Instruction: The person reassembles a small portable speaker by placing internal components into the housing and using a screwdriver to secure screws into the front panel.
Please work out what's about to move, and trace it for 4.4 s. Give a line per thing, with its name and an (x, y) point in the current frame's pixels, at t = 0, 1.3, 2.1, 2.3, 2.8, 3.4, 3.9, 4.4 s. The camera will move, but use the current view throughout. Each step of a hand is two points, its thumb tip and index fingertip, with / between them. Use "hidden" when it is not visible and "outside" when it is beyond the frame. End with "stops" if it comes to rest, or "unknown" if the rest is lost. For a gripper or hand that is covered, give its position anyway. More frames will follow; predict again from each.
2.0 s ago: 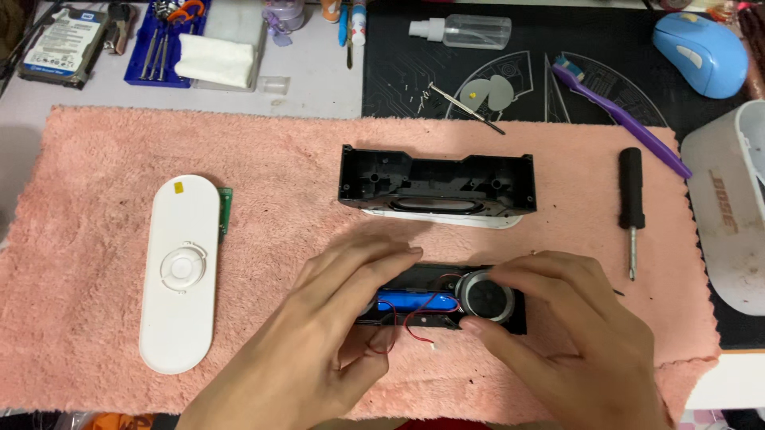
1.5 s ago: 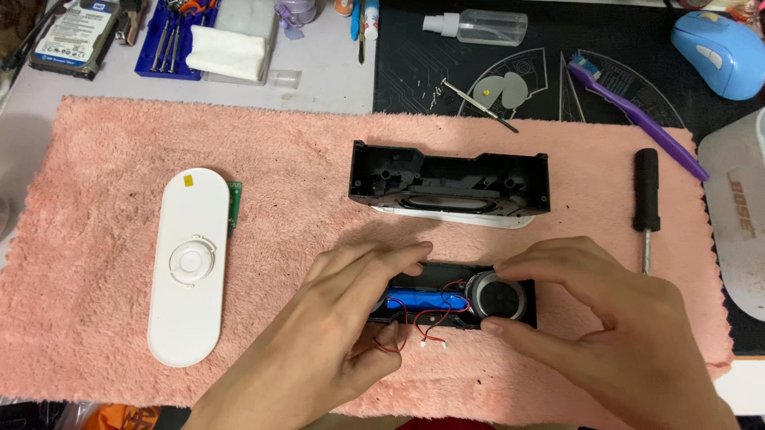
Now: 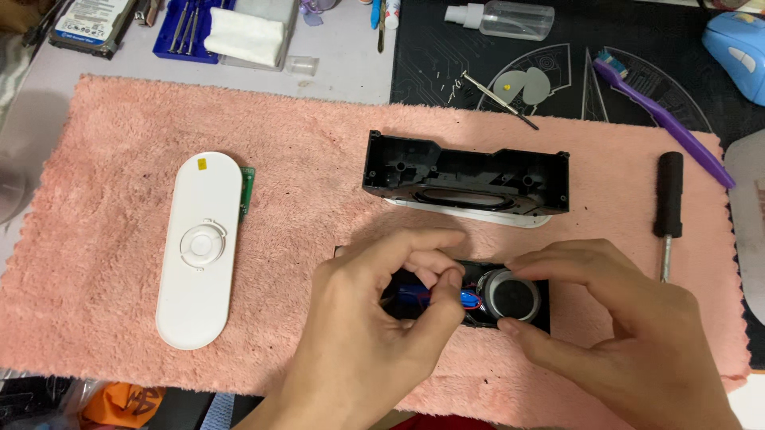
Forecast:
red and black wires with white connectors: (460, 299) (454, 340) (462, 336) (461, 335) (461, 334) (459, 341) (458, 339) (448, 331)
left hand: (452, 278)/(468, 242) (418, 340)/(468, 311) (456, 328)/(458, 332) (459, 322)/(456, 312) (451, 338)/(458, 324) (446, 338)/(448, 318) (445, 338)/(452, 315) (447, 342)/(455, 316)
right hand: (514, 323)/(512, 275) (465, 344)/(470, 337) (480, 348)/(484, 351) (478, 343)/(480, 347) (463, 339)/(466, 334) (492, 339)/(496, 334) (465, 346)/(492, 316) (442, 352)/(452, 329)

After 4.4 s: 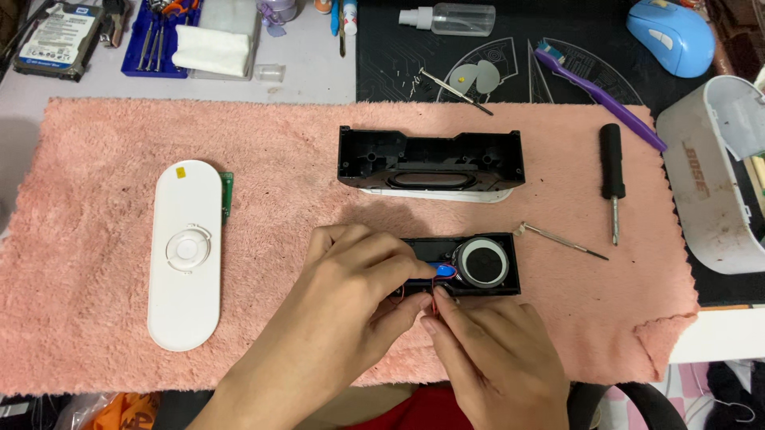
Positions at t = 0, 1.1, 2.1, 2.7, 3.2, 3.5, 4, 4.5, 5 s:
red and black wires with white connectors: (433, 296) (431, 302) (432, 300) (431, 294) (445, 284) (451, 289) (445, 283) (443, 258) (448, 256)
left hand: (432, 301)/(437, 279) (371, 312)/(382, 290) (406, 302)/(432, 272) (407, 272)/(425, 263) (414, 306)/(440, 275) (448, 289)/(443, 285) (443, 265)/(447, 261) (440, 255)/(447, 259) (442, 254)/(438, 256)
right hand: (429, 316)/(436, 292) (469, 336)/(459, 325) (467, 329)/(461, 310) (442, 328)/(442, 311) (469, 307)/(463, 304) (495, 309)/(484, 308) (492, 344)/(489, 329) (448, 286)/(454, 288) (467, 247)/(467, 254)

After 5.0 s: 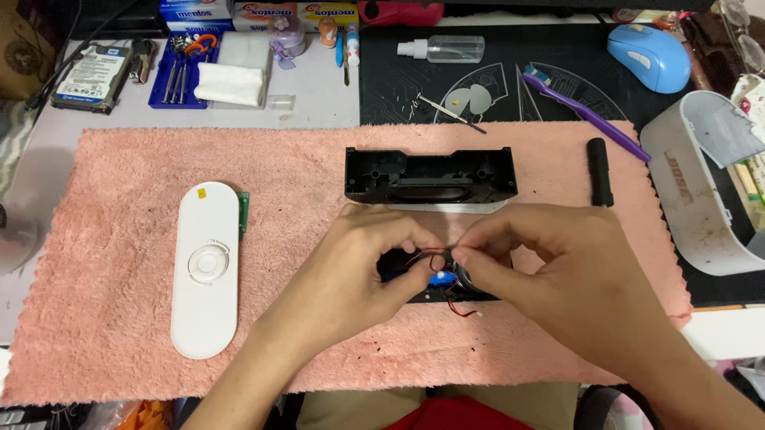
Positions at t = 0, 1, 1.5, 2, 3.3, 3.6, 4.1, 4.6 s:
red and black wires with white connectors: (445, 265) (447, 273) (446, 278) (446, 284) (438, 304) stops
left hand: (439, 263)/(434, 265) (445, 264)/(448, 203) (423, 278)/(443, 268) (434, 280)/(445, 282) (434, 283)/(444, 286) (424, 274)/(425, 291) (438, 299)/(432, 309) (433, 303)/(437, 293)
right hand: (461, 256)/(461, 262) (442, 256)/(434, 255) (454, 261)/(438, 262) (461, 269)/(442, 268) (439, 349)/(424, 329) (439, 346)/(423, 326) (442, 361)/(426, 354) (478, 334)/(480, 317)

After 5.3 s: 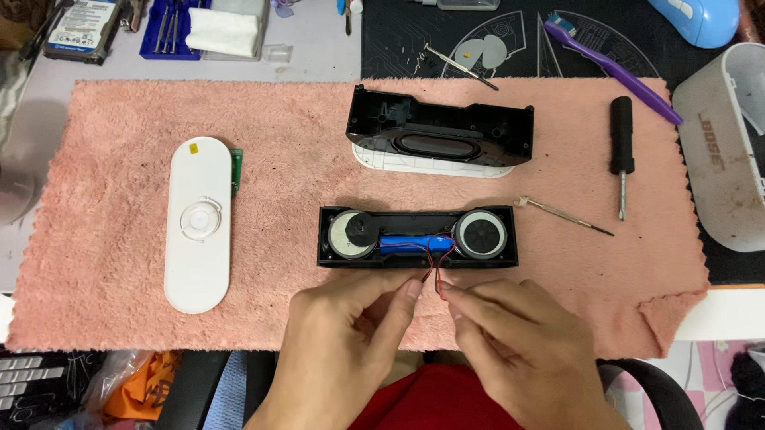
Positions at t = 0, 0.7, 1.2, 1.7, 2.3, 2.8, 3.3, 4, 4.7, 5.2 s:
left hand: (417, 289)/(427, 277) (427, 266)/(443, 301) (431, 268)/(447, 279) (433, 266)/(449, 290) (434, 272)/(454, 287) (434, 263)/(454, 289) (432, 260)/(452, 280) (433, 262)/(454, 285) (431, 265)/(449, 283) (436, 275)/(454, 281)
right hand: (460, 305)/(445, 291) (459, 295)/(440, 269) (481, 311)/(462, 273) (494, 256)/(442, 249) (448, 253)/(472, 259) (431, 245)/(436, 259) (435, 233)/(436, 247) (455, 247)/(489, 258) (427, 251)/(423, 277) (428, 250)/(420, 259)

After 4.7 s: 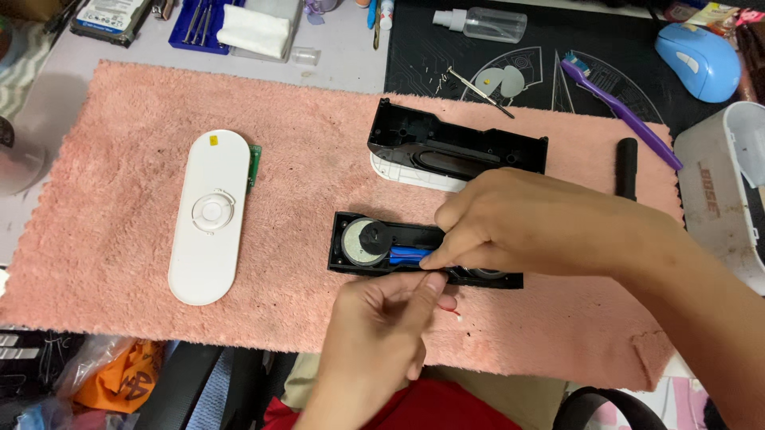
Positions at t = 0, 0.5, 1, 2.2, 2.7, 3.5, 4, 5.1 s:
red and black wires with white connectors: (441, 279) (442, 281) (437, 280) (440, 271) (437, 273) (431, 263) (435, 281) (441, 287)
left hand: (441, 277)/(456, 297) (445, 287)/(460, 295) (442, 295)/(455, 296) (441, 290)/(461, 305) (444, 282)/(417, 320) (428, 277)/(427, 258) (419, 269)/(428, 273) (427, 282)/(459, 301)
right hand: (440, 263)/(433, 288) (441, 262)/(430, 271) (441, 264)/(435, 276) (454, 250)/(461, 260) (463, 272)/(426, 253) (454, 249)/(444, 263) (454, 251)/(451, 267) (464, 248)/(460, 272)

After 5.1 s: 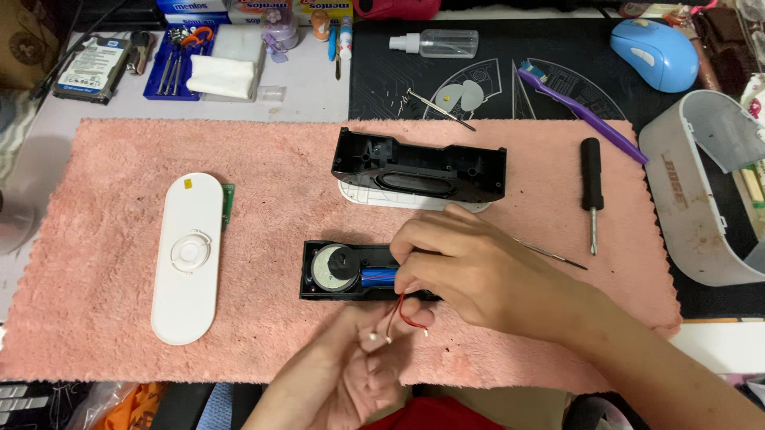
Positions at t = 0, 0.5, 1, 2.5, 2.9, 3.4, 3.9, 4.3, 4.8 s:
red and black wires with white connectors: (399, 308) (400, 312) (399, 297) (411, 312) (409, 303) (417, 296) (416, 284) (417, 286) (410, 285)
left hand: (390, 303)/(423, 319) (401, 294)/(421, 305) (389, 290)/(386, 316) (405, 295)/(428, 315) (421, 305)/(404, 335) (423, 312)/(406, 341) (425, 313)/(416, 319) (403, 340)/(407, 301) (415, 321)/(392, 364)
right hand: (411, 270)/(412, 293) (410, 270)/(411, 289) (406, 283)/(410, 296) (421, 275)/(421, 309) (416, 282)/(432, 311) (447, 325)/(431, 309) (418, 300)/(449, 347) (420, 298)/(406, 310) (417, 296)/(416, 343)

